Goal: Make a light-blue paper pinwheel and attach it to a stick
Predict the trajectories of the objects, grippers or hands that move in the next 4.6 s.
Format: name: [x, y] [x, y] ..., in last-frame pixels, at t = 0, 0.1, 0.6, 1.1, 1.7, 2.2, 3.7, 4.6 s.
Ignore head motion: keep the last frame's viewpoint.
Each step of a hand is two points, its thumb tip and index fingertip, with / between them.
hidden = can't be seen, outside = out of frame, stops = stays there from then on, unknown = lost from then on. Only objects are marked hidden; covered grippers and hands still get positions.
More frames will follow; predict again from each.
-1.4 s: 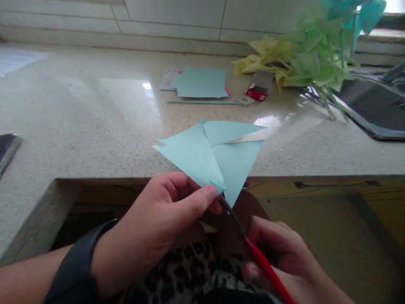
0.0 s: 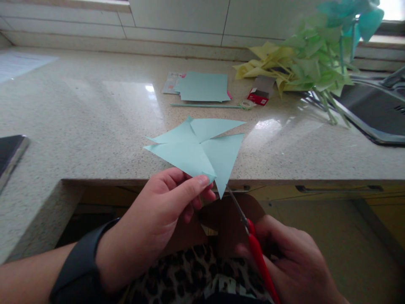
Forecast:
light-blue paper square with diagonal cuts: [201, 147] [203, 146] [212, 151] [214, 153] [215, 153] [218, 156] [225, 157] [235, 161]
red-handled scissors: [252, 236] [254, 237] [253, 247] [256, 250] [257, 248] hidden hidden [257, 196]
left hand: [212, 175]/[212, 191] [211, 174]/[211, 192] [219, 182]/[215, 197] [218, 184]/[212, 198] [219, 184]/[215, 201] [218, 186]/[211, 206] [216, 180]/[213, 203] [237, 204]/[233, 197]
right hand: [236, 242]/[259, 257] [236, 243]/[261, 259] [242, 267]/[258, 268] [250, 274]/[261, 272] [253, 269]/[263, 271] unknown

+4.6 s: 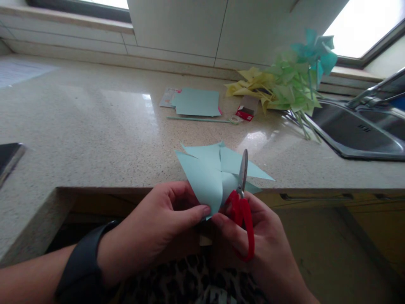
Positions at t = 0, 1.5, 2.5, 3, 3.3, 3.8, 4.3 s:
light-blue paper square with diagonal cuts: [220, 172] [219, 171] [211, 164] [211, 165] [205, 167] [198, 164] [203, 167]
red-handled scissors: [240, 203] [247, 204] [288, 195] [282, 189] [276, 193] [255, 205] [289, 182]
left hand: [222, 209]/[220, 204] [225, 214]/[212, 225] [205, 233]/[193, 293] [214, 267]/[236, 239] [216, 260]/[234, 209] [210, 223]/[219, 205] [211, 218]/[211, 216]
right hand: [215, 216]/[223, 215] [219, 218]/[230, 218] [263, 193]/[265, 198] [251, 189]/[261, 194] [247, 193]/[254, 198] [232, 205]/[233, 210] [251, 190]/[257, 191]

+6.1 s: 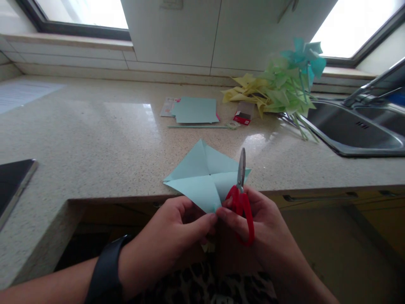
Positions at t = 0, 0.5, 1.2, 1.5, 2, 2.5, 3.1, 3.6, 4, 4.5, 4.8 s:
red-handled scissors: [240, 196] [240, 195] [240, 196] [241, 197] [242, 196] [244, 196] [244, 197] [243, 197] [256, 227] [254, 251] [255, 251]
left hand: [229, 213]/[219, 220] [228, 214]/[217, 229] [222, 208]/[216, 228] [221, 206]/[214, 235] [224, 209]/[215, 238] [223, 210]/[219, 236] [225, 214]/[221, 234] [225, 216]/[221, 232] [221, 210]/[216, 226] [216, 207]/[213, 224] [215, 207]/[213, 223]
right hand: [218, 210]/[228, 211] [214, 212]/[227, 210] [216, 209]/[226, 210] [216, 211]/[227, 210] [219, 208]/[228, 211] [219, 209]/[230, 212] [219, 209]/[230, 212] [217, 209]/[229, 213] [243, 237]/[256, 243] [252, 266]/[261, 265] [251, 263]/[259, 264]

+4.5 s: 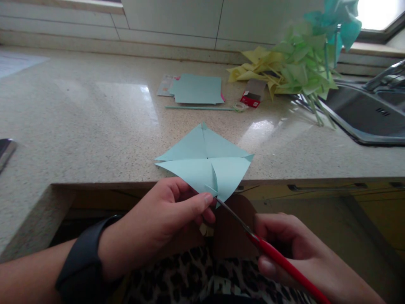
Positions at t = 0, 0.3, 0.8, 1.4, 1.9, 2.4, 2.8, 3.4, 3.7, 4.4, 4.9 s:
light-blue paper square with diagonal cuts: [206, 158] [207, 158] [208, 158] [213, 160] [218, 158] [217, 159] [217, 159] [217, 159] [216, 160] [214, 160] [211, 159]
red-handled scissors: [259, 242] [261, 243] [305, 242] [254, 185] [242, 186] [245, 185] [247, 186] [248, 185] [248, 185] [248, 185] [268, 229]
left hand: [219, 196]/[215, 214] [218, 196]/[215, 213] [219, 197]/[215, 209] [223, 200]/[215, 214] [233, 208]/[227, 216] [231, 210]/[223, 218] [225, 205]/[217, 221] [231, 212]/[228, 216] [228, 212]/[228, 213] [229, 210]/[221, 218] [223, 206]/[222, 213]
right hand: [257, 260]/[265, 257] [256, 257]/[263, 256] [299, 263]/[274, 242] [235, 191]/[238, 199] [217, 196]/[232, 202] [218, 199]/[232, 201] [216, 203]/[231, 201] [217, 202]/[232, 200] [215, 203]/[232, 200] [217, 199]/[232, 199] [255, 242]/[270, 246]

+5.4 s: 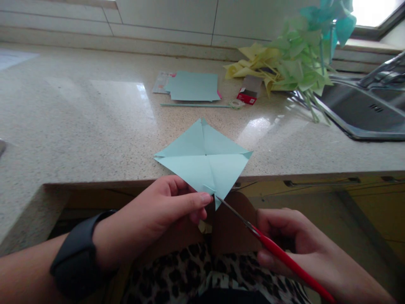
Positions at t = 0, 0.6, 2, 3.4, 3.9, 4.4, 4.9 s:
light-blue paper square with diagonal cuts: [206, 155] [206, 156] [207, 156] [196, 152] [195, 152] [191, 150] [186, 145]
red-handled scissors: [263, 238] [259, 238] [257, 238] [234, 234] [232, 234] [246, 228] [256, 210]
left hand: [219, 196]/[212, 207] [218, 199]/[215, 208] [216, 197]/[212, 206] [216, 187]/[207, 199] [215, 186]/[206, 199] [207, 182]/[201, 193] [203, 173]/[207, 191]
right hand: [253, 252]/[271, 257] [247, 251]/[265, 258] [244, 253]/[260, 258] [222, 236]/[244, 252] [218, 240]/[242, 255] [233, 231]/[257, 249] [238, 217]/[257, 232]

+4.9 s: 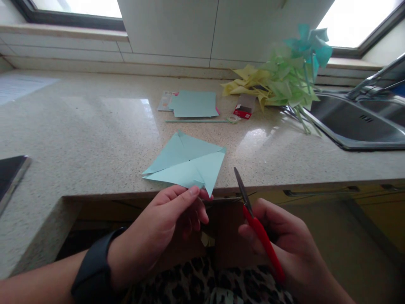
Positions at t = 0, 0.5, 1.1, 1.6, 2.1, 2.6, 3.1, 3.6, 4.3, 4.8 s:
light-blue paper square with diagonal cuts: [189, 160] [184, 158] [187, 159] [190, 161] [191, 158] [199, 149] [202, 146] stops
red-handled scissors: [252, 220] [262, 178] [254, 150] stops
left hand: [204, 185]/[208, 202] [198, 179]/[209, 197] [208, 191]/[208, 204] [214, 196]/[206, 217] [212, 194]/[204, 211] [197, 197]/[212, 187] [191, 197]/[209, 175] [188, 196]/[209, 175] [189, 190]/[208, 175] [178, 191]/[206, 177]
right hand: [236, 226]/[255, 240] [248, 183]/[257, 190] [252, 153]/[262, 153] [253, 153]/[256, 154] [212, 195]/[206, 194] [219, 185]/[210, 186] [219, 194]/[205, 180] [288, 115]/[278, 116] [252, 97]/[248, 98] [252, 107]/[248, 110]

